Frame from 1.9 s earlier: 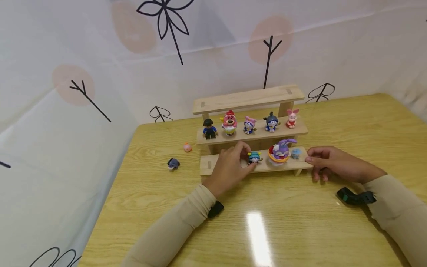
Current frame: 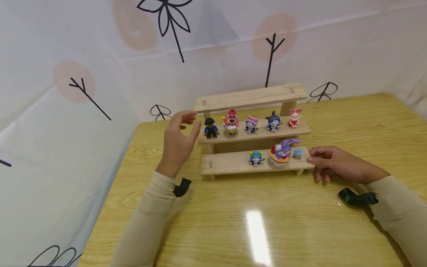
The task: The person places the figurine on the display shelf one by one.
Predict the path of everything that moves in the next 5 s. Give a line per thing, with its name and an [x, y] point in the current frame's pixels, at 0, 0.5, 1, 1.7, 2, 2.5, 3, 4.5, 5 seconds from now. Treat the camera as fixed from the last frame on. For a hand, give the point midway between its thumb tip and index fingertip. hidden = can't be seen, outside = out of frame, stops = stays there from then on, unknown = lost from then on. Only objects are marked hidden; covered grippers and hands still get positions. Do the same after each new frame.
round pink figurine: [188, 147] [188, 147] [188, 147] [188, 146] [188, 146] [187, 145] [187, 145] [188, 121] [214, 137]
left hand: [204, 117] [194, 129] [194, 140] [197, 144] [196, 146] [196, 143] [196, 145] [193, 121] [220, 139]

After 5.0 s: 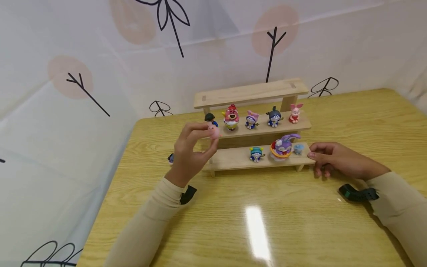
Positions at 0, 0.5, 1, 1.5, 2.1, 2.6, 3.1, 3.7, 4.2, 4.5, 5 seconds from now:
round pink figurine: [214, 133] [231, 147] [234, 154] stops
left hand: [220, 135] [239, 152] [242, 157] [243, 155] [244, 154] [238, 152] [211, 149] [183, 146] [180, 157] [181, 160] [183, 160]

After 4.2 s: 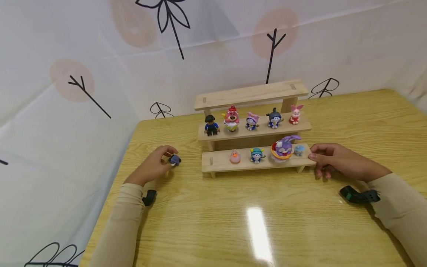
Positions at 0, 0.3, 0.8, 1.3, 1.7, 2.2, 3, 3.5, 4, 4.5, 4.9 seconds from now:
small dark blue figurine: [174, 160] [174, 161] [175, 160] [177, 159] [177, 157] [181, 155] [198, 158] [210, 159] stops
left hand: [180, 159] [182, 161] [183, 162] [184, 161] [185, 159] [190, 155] [209, 158] [221, 160] stops

